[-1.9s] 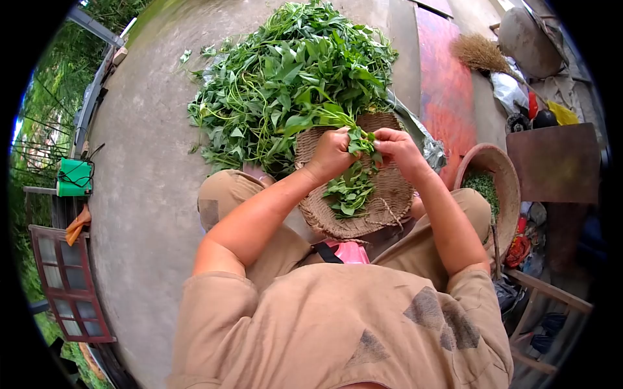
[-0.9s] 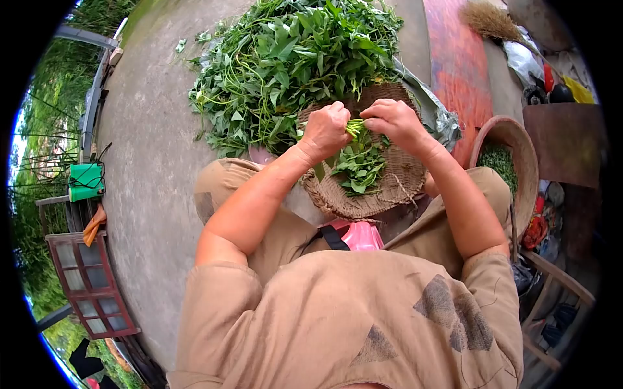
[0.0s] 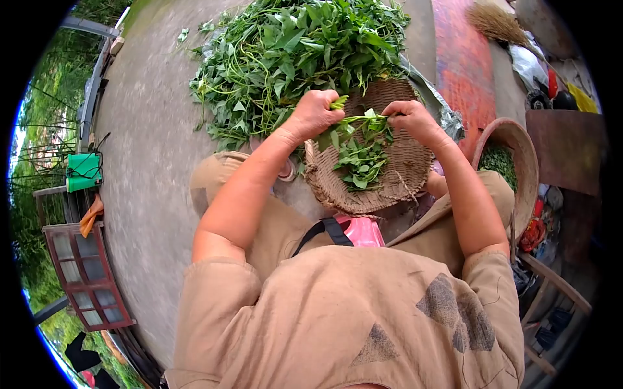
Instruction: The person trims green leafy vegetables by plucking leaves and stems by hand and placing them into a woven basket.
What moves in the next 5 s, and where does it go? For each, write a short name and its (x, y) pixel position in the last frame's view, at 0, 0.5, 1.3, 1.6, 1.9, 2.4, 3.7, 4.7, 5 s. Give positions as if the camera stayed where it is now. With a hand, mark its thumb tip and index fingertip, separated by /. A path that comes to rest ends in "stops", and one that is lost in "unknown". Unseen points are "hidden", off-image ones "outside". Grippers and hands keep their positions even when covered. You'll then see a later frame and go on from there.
bunch of plucked green leaves: (331, 109) (338, 135) (340, 119) (347, 131) (343, 129) (339, 164) (335, 161) (358, 144) (355, 143)
leafy green vine stem: (364, 123) (365, 124) (367, 110) (365, 116) (363, 116) (366, 131) hidden hidden hidden
leafy green vine stem: hidden hidden hidden hidden hidden hidden (346, 69) (407, 98) (428, 82)
left hand: (340, 111)/(337, 108) (352, 124)/(351, 129) (348, 104)/(350, 103) (353, 112)/(355, 113) (344, 107)/(348, 112) (351, 142)/(354, 144) (350, 151)/(348, 143) (379, 130)/(378, 127) (379, 127)/(378, 127)
right hand: (391, 122)/(385, 115) (384, 121)/(380, 116) (382, 114)/(379, 111) (377, 117)/(374, 113) (372, 117)/(368, 111) (375, 137)/(371, 132) (356, 53)/(354, 49) (430, 79)/(428, 79) (451, 77)/(450, 75)

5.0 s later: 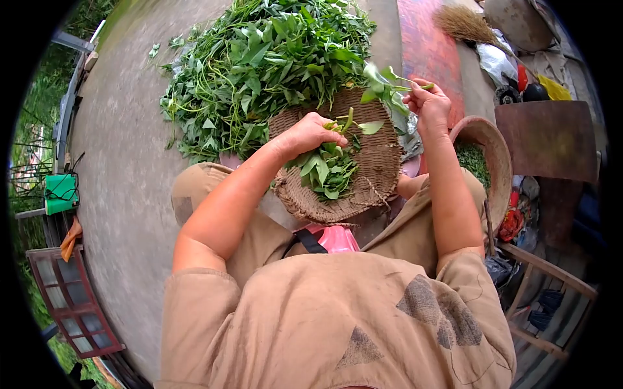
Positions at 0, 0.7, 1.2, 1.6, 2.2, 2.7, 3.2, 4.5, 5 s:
bunch of plucked green leaves: (320, 156) (315, 135) (320, 153) (325, 159) (313, 155) (315, 163) (313, 150) (320, 209) (321, 193)
leafy green vine stem: (391, 89) (351, 127) (343, 134) (341, 141) (338, 143) (339, 146) (335, 130) hidden hidden
left hand: (343, 138)/(342, 138) (336, 126)/(337, 120) (332, 132)/(335, 135) (336, 140)/(333, 142) (325, 135)/(328, 137) (328, 139)/(331, 143) (313, 125)/(316, 129) (340, 232)/(340, 223) (338, 176)/(337, 177)
right hand: (414, 83)/(413, 80) (365, 109)/(359, 96) (354, 129)/(349, 121) (347, 143)/(345, 135) (355, 134)/(353, 127) (344, 135)/(344, 130) (347, 127)/(350, 123) (273, 98)/(270, 91) (319, 55)/(311, 57)

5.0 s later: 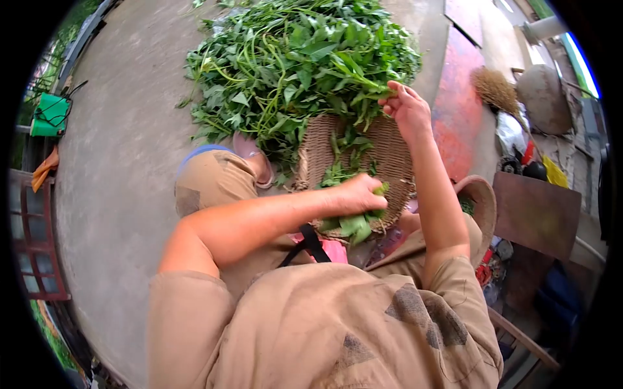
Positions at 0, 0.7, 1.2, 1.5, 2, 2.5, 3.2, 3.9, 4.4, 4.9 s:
bunch of plucked green leaves: (359, 216) (348, 161) (368, 190) (370, 173) (370, 160) (354, 229) (325, 206) (342, 183) (336, 123) (362, 168)
leafy green vine stem: (365, 86) (412, 180) (399, 175) (393, 159) (400, 151) hidden hidden hidden hidden hidden
leafy green vine stem: hidden hidden hidden hidden hidden hidden hidden (367, 90) (391, 142) (392, 168)
left hand: (382, 205)/(378, 205) (379, 157)/(379, 152) (391, 172)/(391, 175) (382, 148)/(380, 152) (375, 135)/(379, 142) (375, 226)/(369, 221) (363, 227)/(362, 225) (372, 186)/(371, 179) (362, 116)/(359, 113) (387, 167)/(382, 158)
right hand: (400, 87)/(390, 84) (449, 174)/(441, 171) (414, 161)/(407, 161) (407, 160)/(402, 157) (422, 148)/(418, 147) (347, 135)/(347, 132) (327, 106)/(320, 105) (403, 100)/(398, 96) (420, 155)/(413, 151) (400, 173)/(395, 169)

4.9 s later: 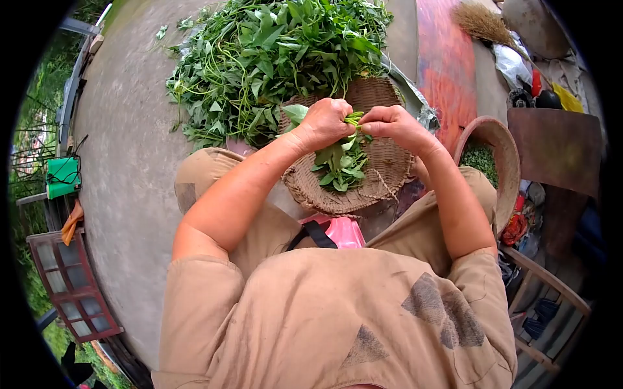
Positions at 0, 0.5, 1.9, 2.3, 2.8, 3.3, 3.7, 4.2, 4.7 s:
bunch of plucked green leaves: (326, 136) (311, 129) (329, 186) (301, 169) (305, 175) (298, 164) (299, 160) (293, 124) (310, 139)
leafy green vine stem: (357, 126) (356, 118) (319, 125) hidden hidden hidden hidden hidden hidden
leafy green vine stem: hidden hidden hidden hidden hidden hidden (343, 63) (346, 107) (352, 131)
left hand: (352, 127)/(346, 119) (325, 107)/(325, 111) (346, 169)/(343, 168) (330, 174)/(329, 170) (334, 178)/(334, 176) (330, 173)/(332, 171) (332, 161)/(331, 158) (331, 112)/(330, 108) (349, 135)/(342, 129)
right hand: (366, 129)/(361, 127) (383, 122)/(383, 116) (331, 117)/(325, 109) (289, 95)/(291, 80) (298, 99)/(296, 85) (279, 92)/(281, 76) (356, 71)/(359, 68) (376, 116)/(372, 106) (365, 133)/(363, 123)

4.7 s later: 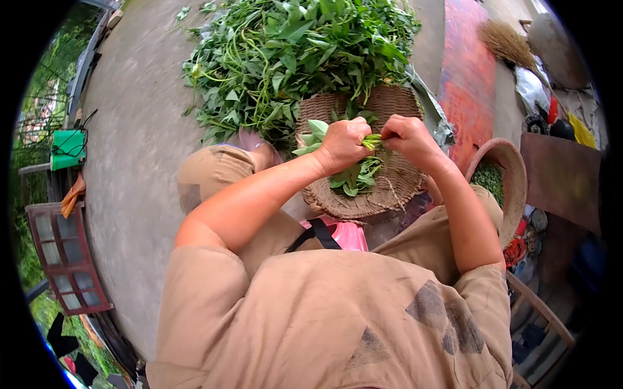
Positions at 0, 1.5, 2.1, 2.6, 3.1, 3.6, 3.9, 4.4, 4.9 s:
bunch of plucked green leaves: (331, 144) (218, 192) hidden hidden hidden hidden hidden hidden hidden
long branching leafy vine: hidden hidden hidden (286, 75) (346, 99) (362, 109) (366, 115) (386, 73) (378, 104)
left hand: (371, 145)/(365, 138) (200, 168)/(199, 170) (297, 101)/(289, 99) (288, 61)/(286, 62) (312, 99)/(302, 100) (336, 115)/(329, 108) (340, 112)/(333, 105) (334, 129)/(325, 119) (355, 96)/(359, 93)
right hand: (388, 145)/(386, 136) (391, 158)/(383, 145) (389, 149)/(379, 132) (399, 149)/(388, 129) (391, 112)/(392, 95) (401, 103)/(407, 80) (400, 114)/(402, 109) (432, 95)/(432, 97) (410, 113)/(410, 115)

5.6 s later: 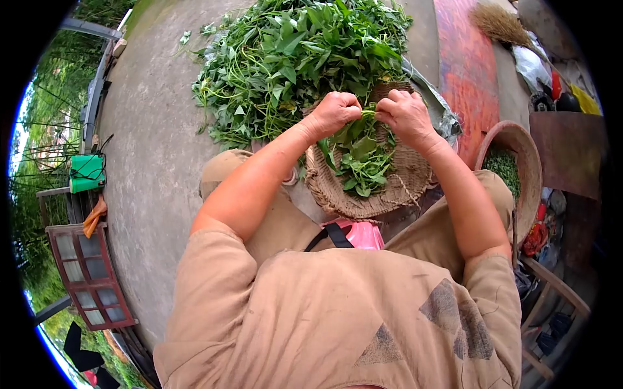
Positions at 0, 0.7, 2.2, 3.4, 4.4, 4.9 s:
small bunch of green leaves: hidden (331, 88) (317, 106) (329, 135) (339, 126) (324, 102)
leafy green vine stem: (329, 152) (329, 152) (329, 152) (373, 102) (368, 114) (374, 92)
left hand: (358, 113)/(358, 114) (337, 86)/(340, 83) (307, 70)/(317, 76) (346, 120)/(347, 127) (341, 122)/(343, 116) (327, 101)/(330, 97)
right hand: (379, 115)/(384, 109) (389, 116)/(393, 124) (344, 163)/(339, 151) (408, 100)/(409, 95) (400, 111)/(393, 100) (407, 105)/(409, 100)

